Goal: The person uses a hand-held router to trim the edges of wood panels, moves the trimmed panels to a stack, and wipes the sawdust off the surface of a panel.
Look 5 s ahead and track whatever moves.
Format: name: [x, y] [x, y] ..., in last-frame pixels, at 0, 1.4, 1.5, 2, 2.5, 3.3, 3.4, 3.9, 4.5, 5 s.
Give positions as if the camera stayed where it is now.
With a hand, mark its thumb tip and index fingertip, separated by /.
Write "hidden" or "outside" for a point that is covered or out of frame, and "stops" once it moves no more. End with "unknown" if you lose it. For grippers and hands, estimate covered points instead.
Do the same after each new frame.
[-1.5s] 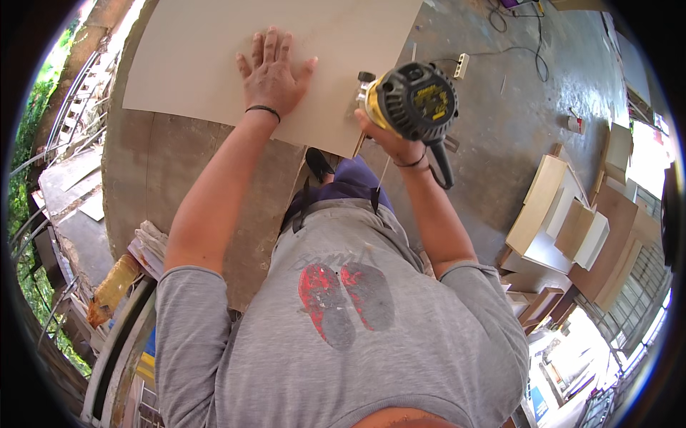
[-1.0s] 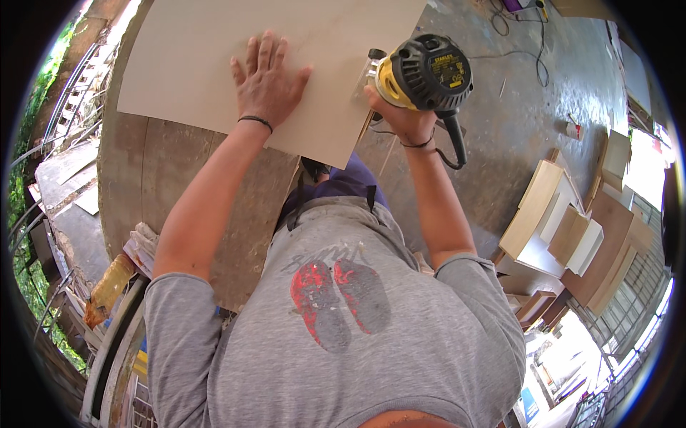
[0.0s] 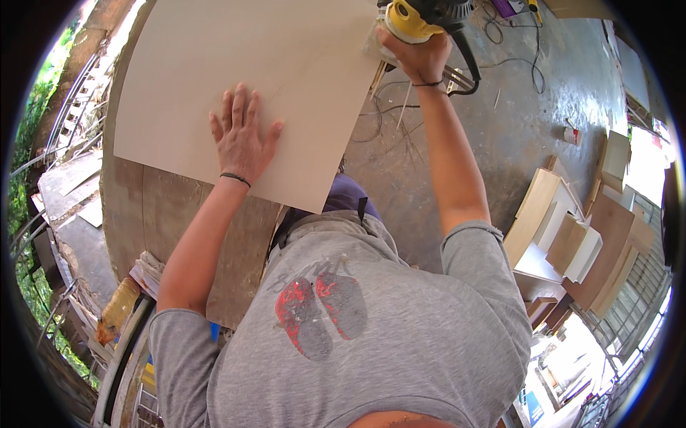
yellow and black hand-held router: [418, 15] outside [465, 15] [488, 140] [472, 166] [411, 76] [413, 64] [389, 96] [346, 210] [441, 230]
thin wood offcut sliver: hidden hidden hidden hidden hidden hidden hidden hidden [317, 212] [379, 169]
left hand: [276, 121]/[255, 90] [269, 118]/[245, 89] [275, 114]/[250, 86] [343, 136]/[341, 100] [317, 213]/[311, 186] [282, 185]/[279, 155] [283, 186]/[279, 155] [284, 184]/[282, 154] [272, 172]/[267, 151] [373, 232]/[379, 245]
right hand: [384, 31]/[398, 12] [417, 4]/outside [424, 25]/[441, 14] [447, 135]/[480, 120] [423, 163]/[459, 145] [366, 103]/[388, 80] [366, 90]/[391, 68] [342, 126]/[362, 101] [313, 217]/[319, 204] [371, 209]/[408, 194]

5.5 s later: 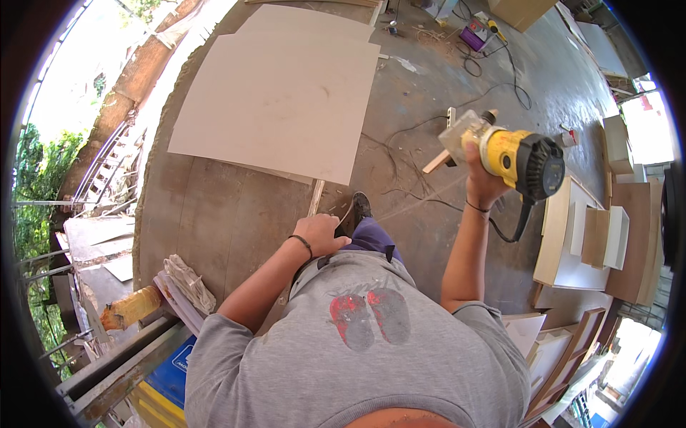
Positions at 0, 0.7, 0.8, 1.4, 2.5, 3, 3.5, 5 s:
yellow and black hand-held router: [514, 158] [556, 157] [564, 162] [560, 152] [552, 182] [552, 175] [542, 188] [381, 120]
large pale wood panel: [279, 103] [279, 103] [279, 103] [272, 110] [250, 118] [256, 116] [281, 125] [289, 115]
thin wood offcut sliver: [348, 212] [372, 210] [375, 210] [395, 209] stops
left hand: [351, 243]/[333, 231] [418, 234]/[414, 214] [418, 203]/[417, 167] [345, 161]/[339, 131] [343, 53]/[339, 42] [375, 145]/[352, 148] [354, 205]/[352, 175] [304, 184]/[296, 138]
right hand: [469, 143]/[511, 133] [520, 129]/[556, 133] [533, 135]/[567, 143] [533, 129]/[562, 136] [527, 166]/[551, 168] [525, 160]/[547, 157] [512, 172]/[541, 167] [349, 146]/[360, 125]

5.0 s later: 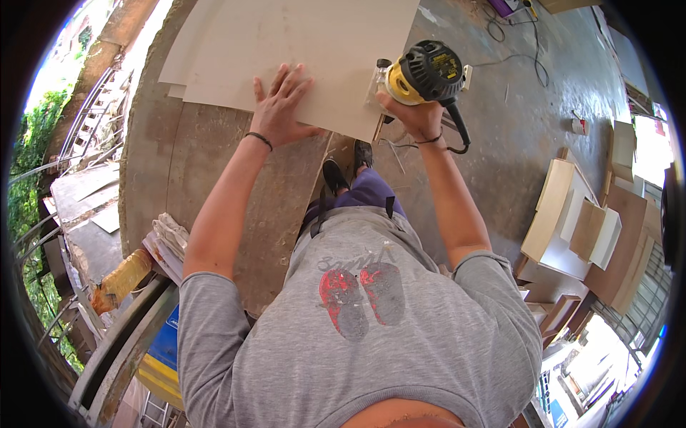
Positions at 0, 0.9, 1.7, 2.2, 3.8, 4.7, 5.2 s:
yellow and black hand-held router: [420, 76] [402, 78] [393, 107] [387, 122] [391, 123] [402, 76] [407, 41]
right hand: [379, 98]/[394, 76] [357, 105]/[375, 82] [347, 132]/[359, 108] [345, 147]/[356, 124] [347, 141]/[358, 117] [356, 101]/[371, 75] [368, 66]/[385, 43]

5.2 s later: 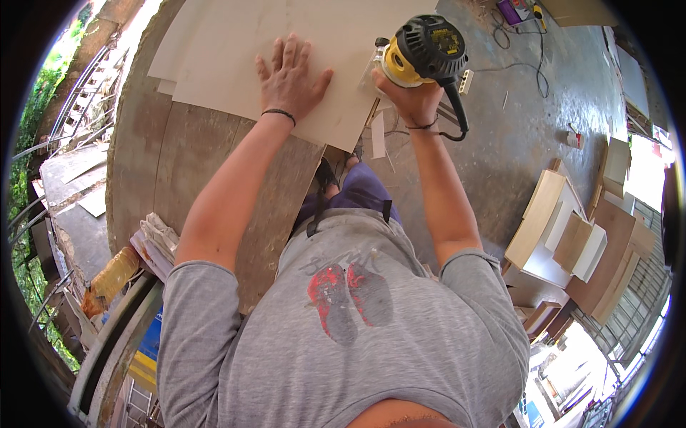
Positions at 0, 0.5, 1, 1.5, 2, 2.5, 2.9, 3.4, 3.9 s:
yellow and black hand-held router: [418, 53] [429, 15] outside outside outside outside outside [530, 46] [404, 110]
long flat pale offcut strip: [378, 135] [378, 135] [378, 135] [378, 135] [378, 135] [398, 44] [434, 65] [415, 103] [415, 103]
left hand: [327, 71]/[305, 41] [320, 78]/[300, 47] [312, 88]/[293, 56] [307, 96]/[288, 63] unknown
right hand: [373, 76]/[394, 53] [390, 34]/[412, 18] outside outside outside outside outside [483, 38]/[509, 27] [364, 118]/[372, 107]

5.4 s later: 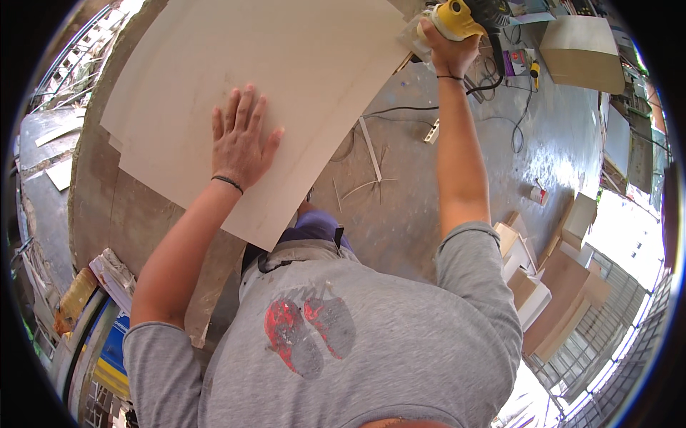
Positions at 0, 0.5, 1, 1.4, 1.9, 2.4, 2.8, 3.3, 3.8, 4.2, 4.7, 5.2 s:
yellow and black hand-held router: [459, 18] [500, 55] [503, 218] [502, 245] [496, 247] [492, 249] [491, 246] [398, 202] [376, 182] [371, 187] [341, 228] [321, 243]
large pale wood panel: [257, 91] [257, 91] [237, 101] [246, 94] [231, 84] [237, 91] [262, 108] [251, 127] [243, 151] stops
left hand: [273, 129]/[260, 94] [284, 147]/[265, 105] [298, 183]/[299, 139] [259, 212]/[272, 175] [233, 182]/[236, 147] [341, 127]/[347, 93] [315, 203]/[335, 175] [238, 212]/[235, 153] [242, 205]/[242, 151] [244, 201]/[245, 149] [247, 200]/[245, 147] [247, 198]/[245, 143]
right hand: [420, 20]/[456, 14] [466, 52]/[489, 47] [487, 204]/[507, 203] [489, 233]/[512, 234] [482, 236]/[507, 237] [476, 236]/[502, 237] [472, 235]/[499, 230] [349, 211]/[369, 190] [322, 198]/[346, 177] [319, 202]/[343, 183] [296, 236]/[310, 223] [280, 251]/[292, 237]

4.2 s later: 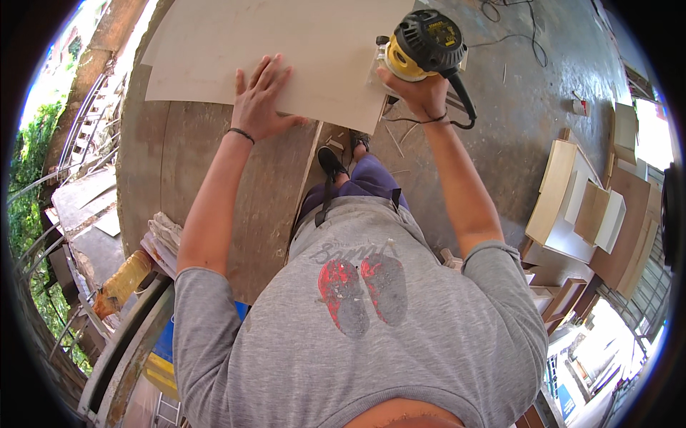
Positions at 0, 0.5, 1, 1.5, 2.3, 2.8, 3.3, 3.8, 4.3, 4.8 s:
yellow and black hand-held router: [420, 47] [409, 95] [394, 136] [470, 158] [407, 125] [429, 59] [434, 31] outside outside outside
left hand: [302, 120]/[291, 67] [305, 117]/[290, 65] [305, 115]/[289, 62] [371, 119]/[366, 80] [289, 45]/[252, 29] unknown
right hand: [377, 75]/[393, 55] [365, 118]/[375, 100] [353, 158]/[361, 138] [421, 159]/[441, 140] [370, 127]/[384, 99] [379, 80]/[393, 53] [385, 54]/[403, 23] [396, 15]/outside outside outside

